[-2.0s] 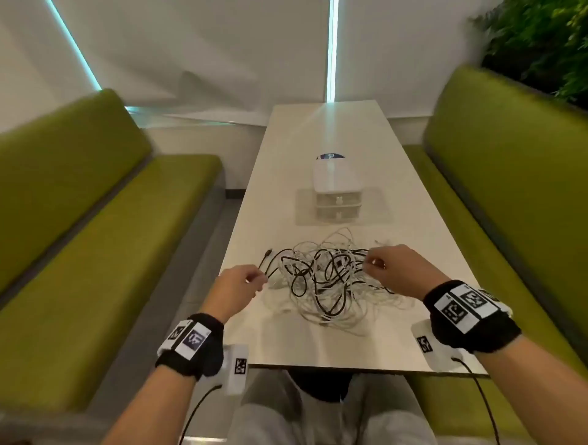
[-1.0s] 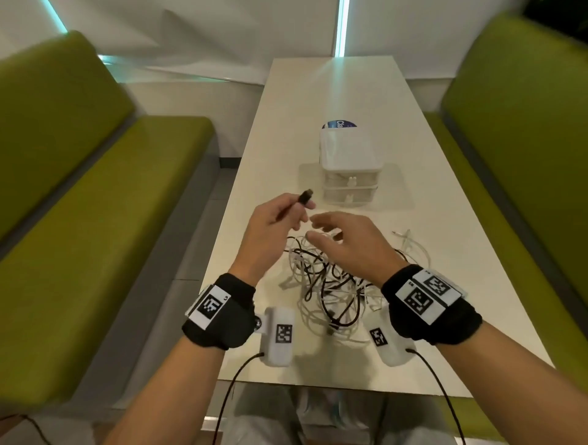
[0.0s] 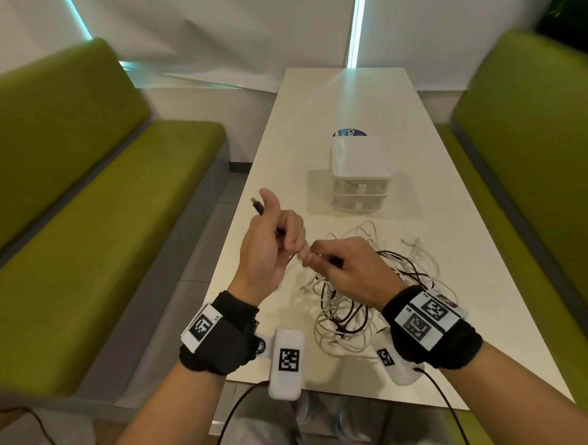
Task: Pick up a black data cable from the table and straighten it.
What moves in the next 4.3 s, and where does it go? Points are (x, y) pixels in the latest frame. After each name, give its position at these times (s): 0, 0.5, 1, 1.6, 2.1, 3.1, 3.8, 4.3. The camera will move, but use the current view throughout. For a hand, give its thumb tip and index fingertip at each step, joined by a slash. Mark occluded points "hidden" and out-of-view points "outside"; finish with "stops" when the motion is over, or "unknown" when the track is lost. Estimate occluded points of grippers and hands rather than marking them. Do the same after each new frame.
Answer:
black data cable: (308, 253) (302, 238) (325, 223) (295, 210) (316, 229) (319, 225) (342, 138) (350, 141)
left hand: (269, 189)/(286, 248) (259, 158)/(289, 229) (330, 217)/(320, 242) (218, 164)/(249, 185) (304, 201)/(289, 165) (346, 228)/(338, 213) (309, 183)/(318, 170) (354, 192)/(348, 202)
right hand: (302, 257)/(317, 276) (311, 243)/(340, 252) (316, 223)/(335, 244) (319, 238)/(338, 257) (323, 233)/(338, 252) (337, 237)/(336, 247) (349, 210)/(350, 226) (339, 208)/(336, 206)

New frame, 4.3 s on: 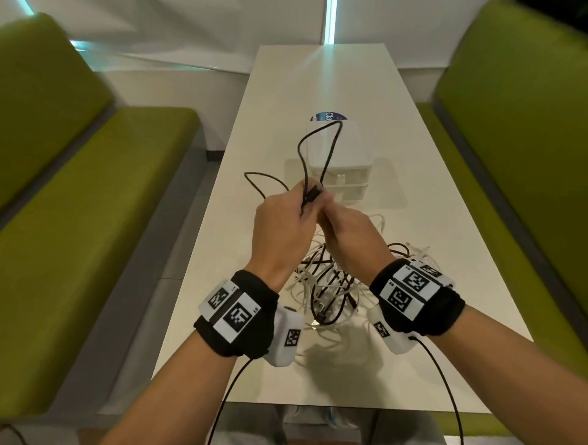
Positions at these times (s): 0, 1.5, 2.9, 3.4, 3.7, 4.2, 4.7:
black data cable: (322, 130) (354, 308) (316, 323) (314, 315) (315, 336) (275, 358) (301, 351)
left hand: (328, 189)/(322, 201) (327, 238)/(328, 277) (288, 204)/(327, 255) (286, 206)/(328, 260) (278, 198)/(322, 251) (278, 188)/(333, 262) (278, 173)/(350, 240)
right hand: (313, 207)/(310, 205) (319, 370)/(320, 371) (323, 345)/(371, 360) (329, 294)/(331, 310) (333, 359)/(335, 369) (317, 356)/(340, 352) (290, 348)/(301, 347)

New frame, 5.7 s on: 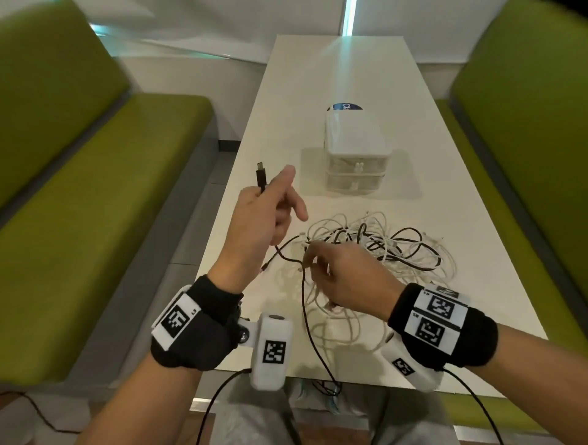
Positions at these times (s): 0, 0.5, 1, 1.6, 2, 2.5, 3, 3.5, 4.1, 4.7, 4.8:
black data cable: (303, 303) (303, 301) (308, 299) (311, 303) (317, 332) (322, 321) (315, 314) (311, 311) (279, 344) (306, 309) (288, 332)
black data cable: (395, 246) (395, 246) (392, 245) (316, 221) (349, 220) (335, 205) (348, 183) (324, 143) (344, 189) (334, 152) (339, 146)
tangled pile of cables: (372, 257) (372, 257) (372, 257) (338, 262) (362, 258) (354, 268) (360, 261) (365, 266) (363, 264) (355, 260) (354, 258)
left hand: (291, 165)/(305, 217) (267, 205)/(274, 243) (265, 181)/(283, 219) (273, 150)/(289, 150) (320, 106)/(353, 120) (310, 95)/(314, 160) (338, 160)/(341, 167) (235, 75)/(270, 113) (342, 180)/(357, 165) (300, 121)/(318, 139) (294, 137)/(309, 139)
right hand: (311, 266)/(304, 265) (276, 240)/(276, 240) (288, 245)/(278, 240) (314, 158)/(310, 161) (338, 156)/(343, 159) (313, 195)/(345, 212) (334, 177)/(343, 188) (351, 183)/(368, 209) (344, 179)/(349, 202) (338, 185)/(336, 205) (342, 181)/(337, 198)

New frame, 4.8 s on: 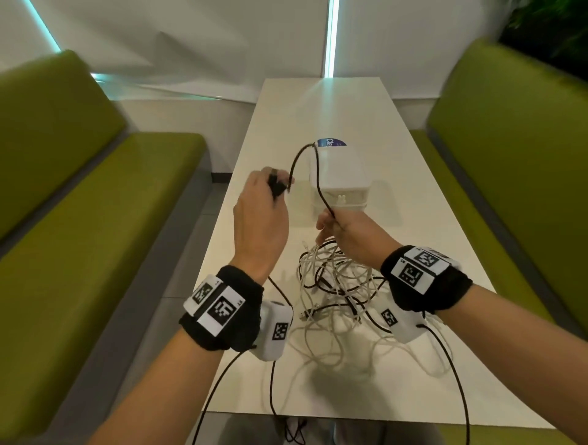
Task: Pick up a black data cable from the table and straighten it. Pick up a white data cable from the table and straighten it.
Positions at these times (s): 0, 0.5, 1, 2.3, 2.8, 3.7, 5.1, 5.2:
black data cable: (273, 369) (278, 374) (275, 362) (285, 372) (279, 360) (269, 390) (282, 289) (281, 287)
black data cable: (319, 184) (330, 159) (279, 180) (296, 205) (278, 195) (305, 262) (309, 375) (303, 395)
left hand: (274, 180)/(288, 181) (323, 201)/(318, 200) (213, 115)/(233, 133) (247, 149)/(265, 164) (210, 131)/(231, 148) (234, 144)/(256, 195) (279, 110)/(303, 175) (276, 109)/(299, 170)
right hand: (324, 215)/(319, 231) (320, 222)/(318, 230) (318, 234)/(321, 249) (316, 248)/(315, 251) (329, 283)/(313, 229) (320, 292)/(317, 312) (277, 272)/(277, 258) (283, 309)/(290, 321)

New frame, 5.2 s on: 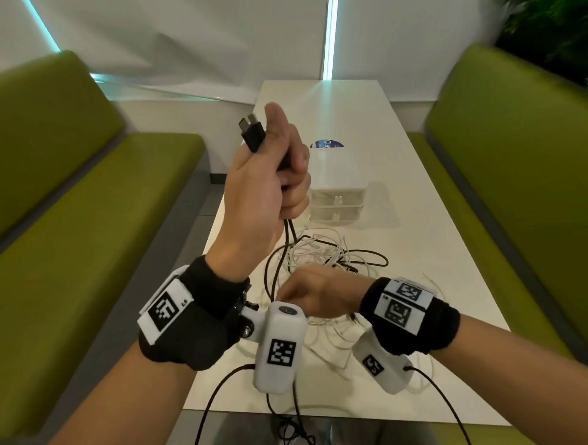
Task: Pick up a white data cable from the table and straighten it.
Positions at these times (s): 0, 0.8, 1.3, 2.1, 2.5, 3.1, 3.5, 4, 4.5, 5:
black data cable: (275, 284) (272, 283) (276, 304) (271, 369) (267, 372) (263, 383) (260, 387) (235, 376) (229, 401) (241, 388)
black data cable: (296, 390) (294, 342) (284, 335) (279, 372) (279, 375) (301, 343) (297, 355) (273, 344) (284, 354) (261, 391)
white data cable: hidden (320, 269) (309, 268) (309, 256) (299, 269) (305, 264) (300, 262) (290, 265) (316, 266) (310, 241)
left hand: (271, 110)/(293, 170) (272, 148)/(289, 193) (273, 174)/(288, 211) (300, 174)/(317, 188) (283, 169)/(296, 189) (282, 177)/(297, 199) (281, 182)/(305, 186) (288, 151)/(307, 192) (307, 241)/(316, 230) (289, 179)/(294, 207)
right hand: (279, 308)/(285, 320) (312, 212)/(307, 210) (302, 224)/(305, 219) (300, 162)/(303, 162) (284, 251)/(285, 250) (283, 234)/(278, 238) (277, 249)/(273, 251) (302, 260)/(300, 273) (314, 243)/(307, 248) (307, 265)/(309, 273)

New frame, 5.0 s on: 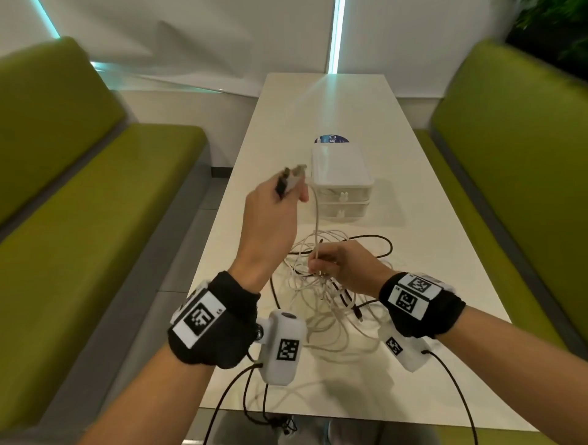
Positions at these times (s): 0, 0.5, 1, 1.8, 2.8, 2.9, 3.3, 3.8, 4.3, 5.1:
black data cable: (246, 390) (238, 407) (240, 386) (235, 407) (239, 404) (231, 411) (279, 369) (279, 362) (278, 370) (281, 374)
black data cable: (266, 393) (309, 352) (274, 375) (262, 410) (288, 361) (287, 376) (288, 386) (285, 379) (287, 372) (288, 371)
white data cable: (317, 239) (317, 224) (307, 226) (338, 248) (308, 237) (322, 255) (324, 279) (315, 311) (310, 321) (321, 308)
left hand: (298, 173)/(304, 203) (307, 240)/(313, 233) (283, 177)/(300, 167) (318, 247)/(331, 228) (286, 186)/(295, 204) (309, 214)/(312, 235) (315, 233)/(322, 256) (301, 227)/(302, 242) (294, 229)/(295, 254) (301, 232)/(308, 258)
right hand: (312, 263)/(314, 271) (311, 244)/(309, 259) (307, 265)/(316, 281) (318, 252)/(317, 257) (309, 276)/(317, 288) (319, 302)/(329, 313) (338, 343)/(314, 306) (318, 328)/(310, 335) (299, 311)/(299, 318) (308, 241)/(295, 231)

